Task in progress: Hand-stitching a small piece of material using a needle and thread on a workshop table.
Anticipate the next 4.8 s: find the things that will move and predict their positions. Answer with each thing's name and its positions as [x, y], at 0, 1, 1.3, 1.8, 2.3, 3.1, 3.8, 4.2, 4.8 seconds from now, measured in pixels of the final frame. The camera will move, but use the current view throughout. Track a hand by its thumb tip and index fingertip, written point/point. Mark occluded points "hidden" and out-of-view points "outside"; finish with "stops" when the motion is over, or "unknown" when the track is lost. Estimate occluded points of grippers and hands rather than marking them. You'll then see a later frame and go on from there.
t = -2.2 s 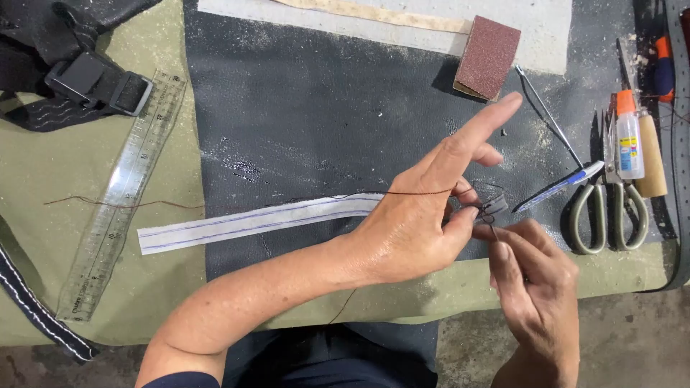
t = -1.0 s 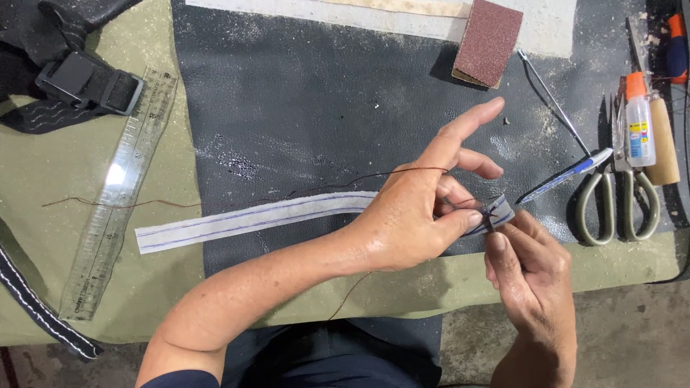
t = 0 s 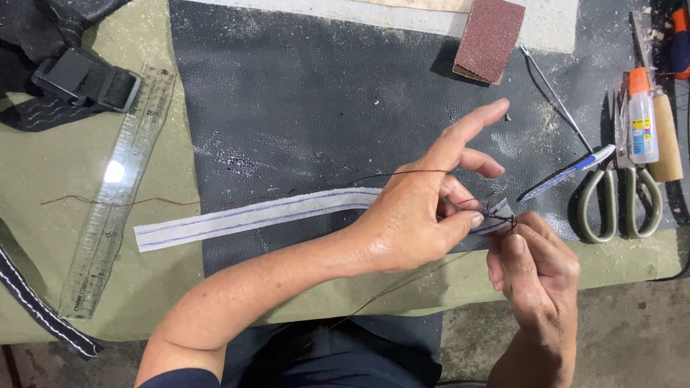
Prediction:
wooden-handled stitching awl: [513, 231] [498, 237] [492, 238] [488, 240] [486, 239] [488, 237] [489, 236] [517, 264] [498, 261]
left hand: [469, 219]/[500, 107] [466, 216]/[506, 108] [463, 217]/[506, 113] [469, 216]/[502, 117] [468, 218]/[510, 130] [455, 218]/[502, 125] [458, 220]/[502, 130] [460, 225]/[502, 134] [454, 227]/[495, 137]
right hand: [512, 233]/[492, 283] [498, 243]/[472, 241] [491, 244]/[467, 246] [490, 247]/[462, 250] [488, 245]/[461, 253] [489, 242]/[464, 245] [489, 240]/[466, 243] [483, 239]/[492, 231] [483, 220]/[482, 222]

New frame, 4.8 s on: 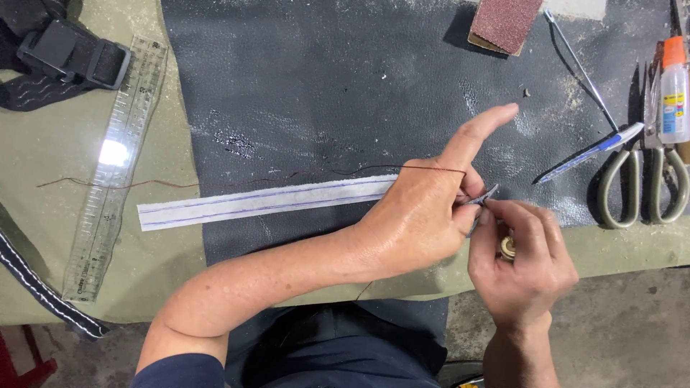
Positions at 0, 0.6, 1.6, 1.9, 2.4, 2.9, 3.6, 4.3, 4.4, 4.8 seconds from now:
leather strip with blue-lined white backing: [323, 195] [324, 196] [325, 195] [323, 195] [319, 195] [319, 195] [317, 197] [307, 198] stops
wooden-handled stitching awl: [509, 248] [529, 246] [514, 238] [523, 226] [520, 230] [524, 230] [528, 251] [527, 242] [525, 243] [513, 247]
long brown thread: [367, 167] [367, 164] [368, 165] [364, 167] [359, 166] [359, 173] [361, 165] [356, 160] stops
left hand: [463, 211]/[512, 112] [469, 213]/[496, 122] [461, 210]/[496, 109] [462, 210]/[509, 118] [457, 207]/[506, 112] [455, 202]/[525, 120] [473, 212]/[537, 114] [514, 230]/[530, 107] [521, 229]/[520, 103] [463, 193]/[520, 119]
right hand: [495, 204]/[494, 206] [498, 205]/[521, 212] [485, 205]/[490, 210] [489, 214]/[495, 215] [484, 210]/[493, 211] [499, 211]/[503, 212] [520, 211]/[513, 214] [526, 182]/[520, 196] [526, 187]/[522, 197] [513, 189]/[508, 197]

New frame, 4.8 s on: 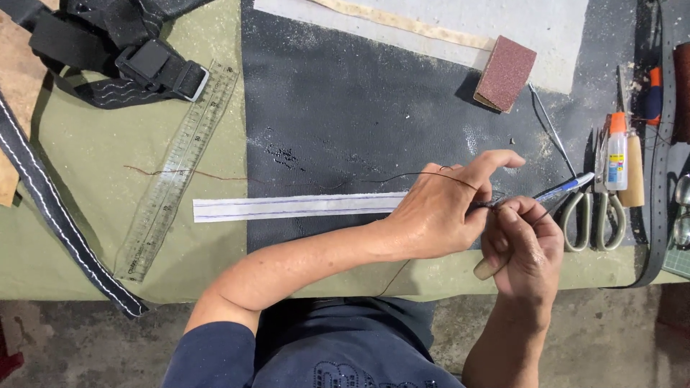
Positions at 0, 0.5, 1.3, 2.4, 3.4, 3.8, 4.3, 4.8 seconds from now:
leather strip with blue-lined white backing: [347, 204] [348, 203] [332, 201] [330, 214] [367, 211] [365, 214] [359, 211] [361, 209]
wooden-handled stitching awl: [505, 253] [522, 229] [626, 368] [543, 270] [538, 249] [541, 265] [536, 249] [534, 252]
long brown thread: [388, 180] [389, 181] [418, 129] [392, 192] [366, 193] [475, 200] [400, 181] [402, 185]
left hand: [474, 210]/[518, 163] [467, 200]/[513, 159] [449, 149]/[476, 95] [439, 219]/[446, 211] [315, 185]/[354, 194] [158, 107]/[98, 51] [475, 253]/[478, 251] [463, 242]/[462, 210]
right hand: [507, 211]/[502, 217] [510, 197]/[516, 203] [648, 334]/[642, 319] [518, 253]/[519, 251] [510, 231]/[508, 228] [536, 225]/[539, 222] [508, 227]/[508, 226] [513, 227]/[510, 231]

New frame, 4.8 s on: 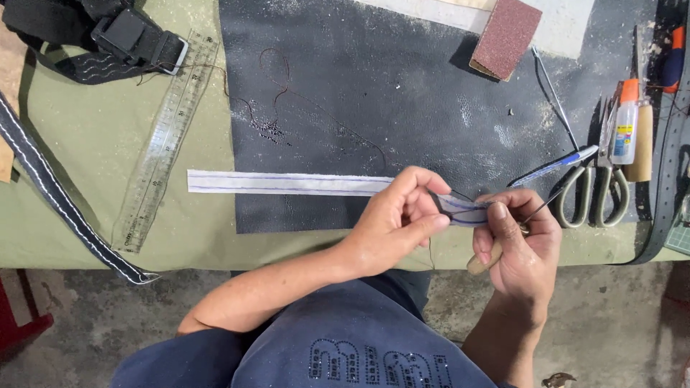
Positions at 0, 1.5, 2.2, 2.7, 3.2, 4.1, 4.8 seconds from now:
leather strip with blue-lined white backing: [345, 185] [337, 199] [323, 195] [334, 187] [320, 190] [285, 194] [252, 197]
wooden-handled stitching awl: [517, 231] [504, 259] [460, 246] [477, 236] [460, 227] [466, 213] [439, 205]
long brown thread: [385, 162] [368, 173] [356, 163] [361, 151] [352, 154] [263, 151] [254, 152]
left hand: [444, 220]/[445, 188] [415, 227]/[424, 193] unknown
right hand: [498, 205]/[495, 209] [466, 239]/[472, 235] [440, 220]/[440, 227] [456, 213]/[455, 219] [434, 211]/[435, 214] [437, 197]/[439, 197] [446, 193]/[427, 175]

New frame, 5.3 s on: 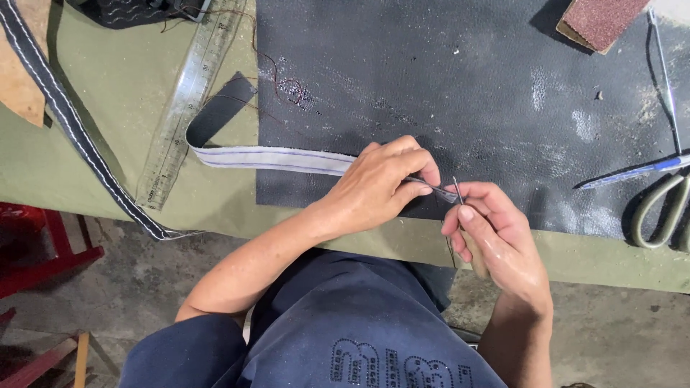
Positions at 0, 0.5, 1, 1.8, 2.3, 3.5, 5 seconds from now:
leather strip with blue-lined white backing: [286, 160] [296, 160] [300, 176] [300, 176] [299, 176] [307, 168] [314, 173]
wooden-handled stitching awl: [469, 232] [470, 245] [489, 250] [490, 280] [466, 269] [455, 260] [487, 239]
long brown thread: [286, 124] [323, 140] [333, 147] [338, 148] [325, 149] [293, 130] [296, 139]
left hand: [429, 190]/[430, 184] [436, 211]/[453, 179] [436, 211]/[452, 163] [438, 215]/[453, 172] [440, 222]/[453, 168] [431, 224]/[463, 209] [432, 237]/[412, 246]
right hand: [466, 211]/[452, 190] [474, 222]/[460, 206] [461, 235]/[464, 215] [497, 239]/[478, 199] [460, 256]/[450, 230] [444, 239]/[435, 223] [491, 245]/[494, 227]

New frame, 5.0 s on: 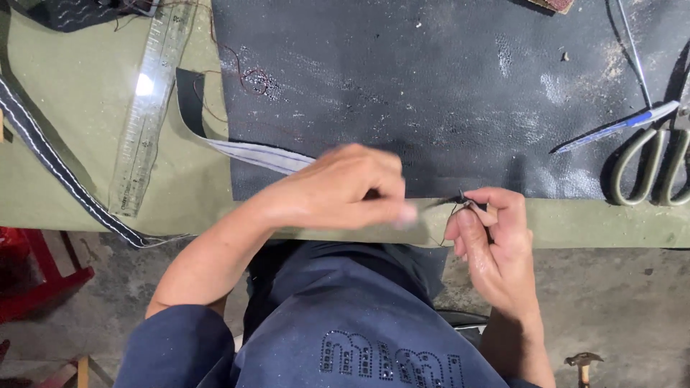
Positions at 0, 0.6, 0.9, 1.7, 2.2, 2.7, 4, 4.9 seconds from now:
leather strip with blue-lined white backing: [286, 162] [298, 207] [299, 207] [301, 208] [301, 210] [301, 212] [294, 207] [297, 208]
wooden-handled stitching awl: [466, 210] [453, 204] [453, 204] [442, 205] [442, 200] [433, 203] stops
long brown thread: [259, 124] [336, 144] [340, 143] [339, 138] [350, 157] [347, 161] [334, 139] [334, 136]
left hand: [408, 211]/[391, 224] [451, 236]/[457, 153] [422, 210]/[457, 128] [416, 182]/[409, 119] [438, 212]/[430, 173] [415, 185]/[430, 144] [409, 182]/[419, 124] [410, 168]/[442, 156]
right hand: [470, 216]/[472, 197] [452, 212]/[455, 200] [450, 213]/[455, 202] [439, 217]/[440, 201] [440, 211]/[439, 196] [433, 215]/[431, 200] [432, 208]/[448, 198] [438, 207]/[427, 187]

